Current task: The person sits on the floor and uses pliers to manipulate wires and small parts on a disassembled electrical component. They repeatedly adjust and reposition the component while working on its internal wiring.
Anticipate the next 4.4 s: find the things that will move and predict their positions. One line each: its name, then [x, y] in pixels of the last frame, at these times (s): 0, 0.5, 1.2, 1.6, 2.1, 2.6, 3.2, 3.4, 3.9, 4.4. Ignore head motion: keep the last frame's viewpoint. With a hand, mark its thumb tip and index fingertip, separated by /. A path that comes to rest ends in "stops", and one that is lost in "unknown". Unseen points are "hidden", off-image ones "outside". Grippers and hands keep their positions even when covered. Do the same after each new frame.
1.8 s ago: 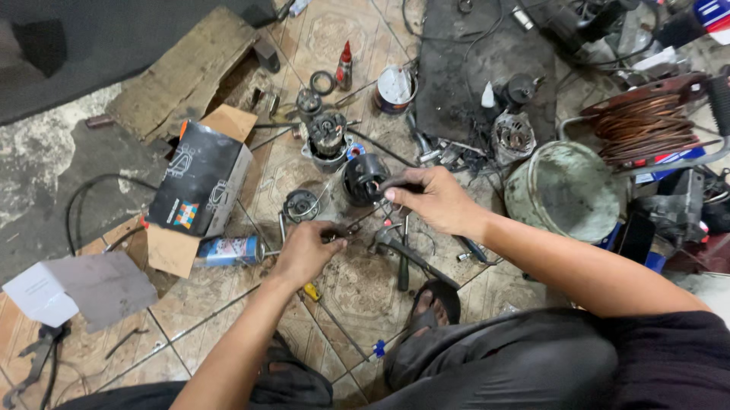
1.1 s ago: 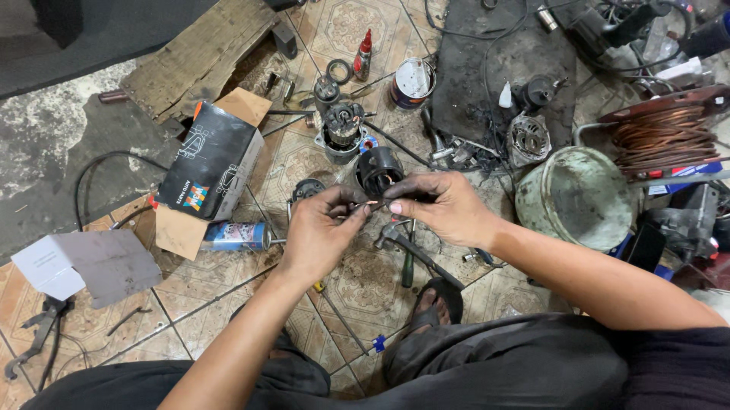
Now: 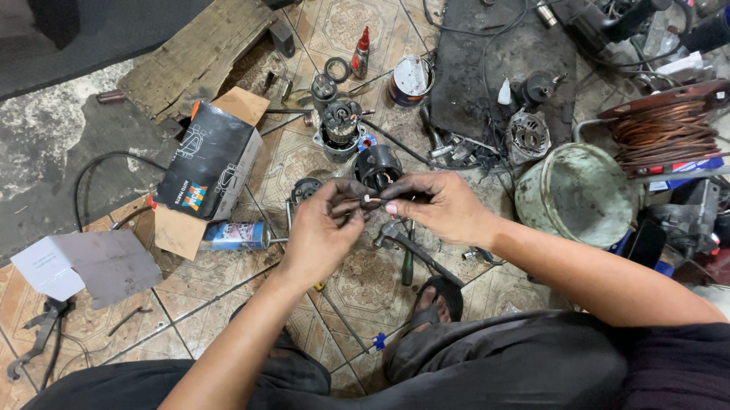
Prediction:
dark-handled soldering iron: [482, 253] [482, 253] [482, 253] [482, 253] [482, 253] [482, 253] [463, 227] [464, 232] [466, 226] [441, 221]
small dark pliers: [346, 206] [349, 211] [355, 216] [357, 218] [353, 213] [360, 221] [349, 247] [353, 246] [350, 237] [352, 234]
small carbon brush with copper lead: [371, 199] [376, 203] [383, 206] [383, 206] [381, 204] [381, 208] hidden hidden hidden [364, 224]
left hand: [363, 212]/[365, 194] [368, 214]/[372, 198] [374, 220]/[378, 198] [377, 221]/[378, 199] [377, 218]/[374, 203] [383, 225]/[380, 202] [357, 264]/[353, 252] [357, 260]/[354, 252] [363, 243]/[357, 230] [363, 239]/[359, 228]
right hand: [391, 211]/[386, 197] [389, 210]/[387, 195] [391, 212]/[392, 197] [392, 220]/[390, 201] [394, 208]/[391, 194] [393, 210]/[393, 198] [457, 235]/[473, 221] [462, 244]/[473, 233] [467, 239]/[478, 225] [449, 234]/[450, 216]

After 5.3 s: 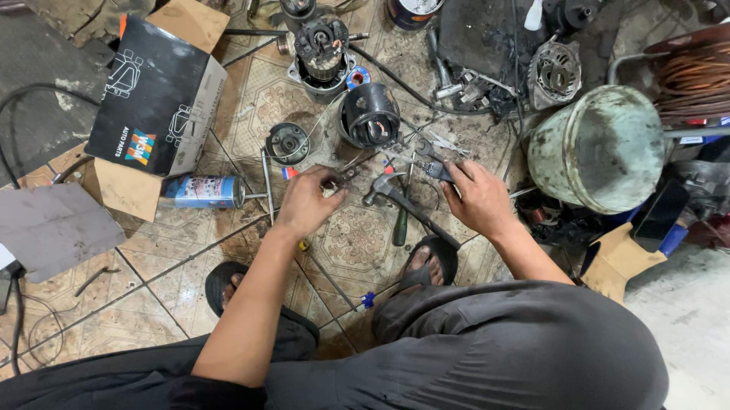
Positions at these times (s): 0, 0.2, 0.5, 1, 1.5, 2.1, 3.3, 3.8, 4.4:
small dark pliers: [332, 183] [333, 182] [346, 168] [351, 166] [353, 162] [346, 159] [355, 185] [353, 179] [355, 179]
small carbon brush with copper lead: [349, 173] [350, 173] [369, 160] [373, 157] [376, 155] [370, 154] stops
left hand: [344, 194]/[340, 183] [344, 187]/[339, 173] [364, 173]/[361, 161] [368, 170]/[367, 162] [369, 165]/[368, 157] [359, 156]/[355, 155] [366, 179]/[359, 174] [364, 173]/[357, 168] [365, 171]/[358, 168]

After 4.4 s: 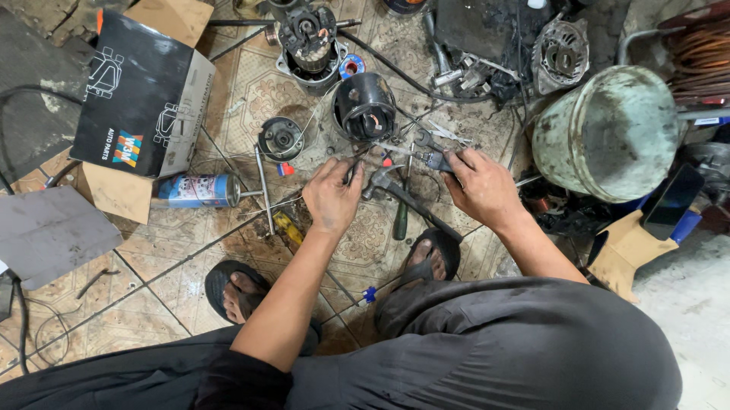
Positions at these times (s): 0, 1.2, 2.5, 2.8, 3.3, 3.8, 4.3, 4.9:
small dark pliers: [351, 173] [355, 172] [356, 171] [356, 170] [346, 171] [344, 158] stops
left hand: [361, 165]/[354, 162] [365, 164]/[358, 160] [367, 163]/[359, 162] [367, 161]/[359, 161] [358, 170]/[339, 159] [360, 155]/[355, 150] stops

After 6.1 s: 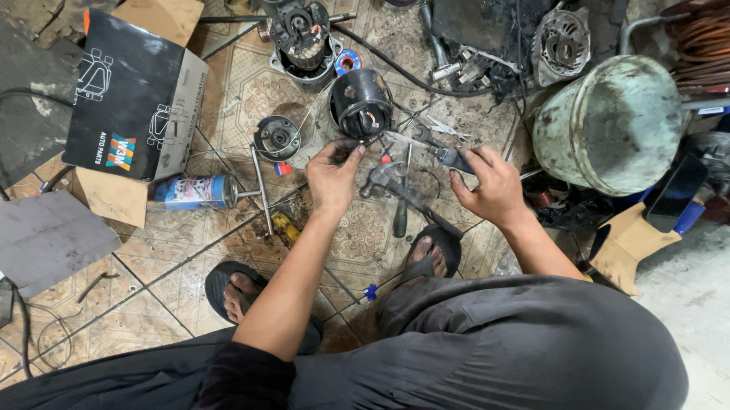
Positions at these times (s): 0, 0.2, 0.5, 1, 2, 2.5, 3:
dark-handled soldering iron: [447, 156] [454, 154] [468, 141] [472, 152] [464, 150] stops
small dark pliers: [343, 151] [343, 151] [343, 151] [343, 152] [347, 153] [362, 161] [318, 135]
small carbon brush with copper lead: [365, 141] [366, 142] [366, 142] [365, 142] [368, 143] [382, 152] hidden
left hand: [362, 149]/[359, 144] [362, 149]/[359, 144] [362, 148]/[359, 144] [361, 149]/[358, 144] [364, 152]/[361, 147] [377, 161]/[374, 153] [329, 126]/[325, 126]
right hand: [453, 174]/[462, 150] [459, 171]/[468, 148] [475, 163]/[483, 142] [476, 170]/[486, 150] [470, 169]/[483, 143] [455, 167]/[465, 137] [489, 136]/[492, 105]

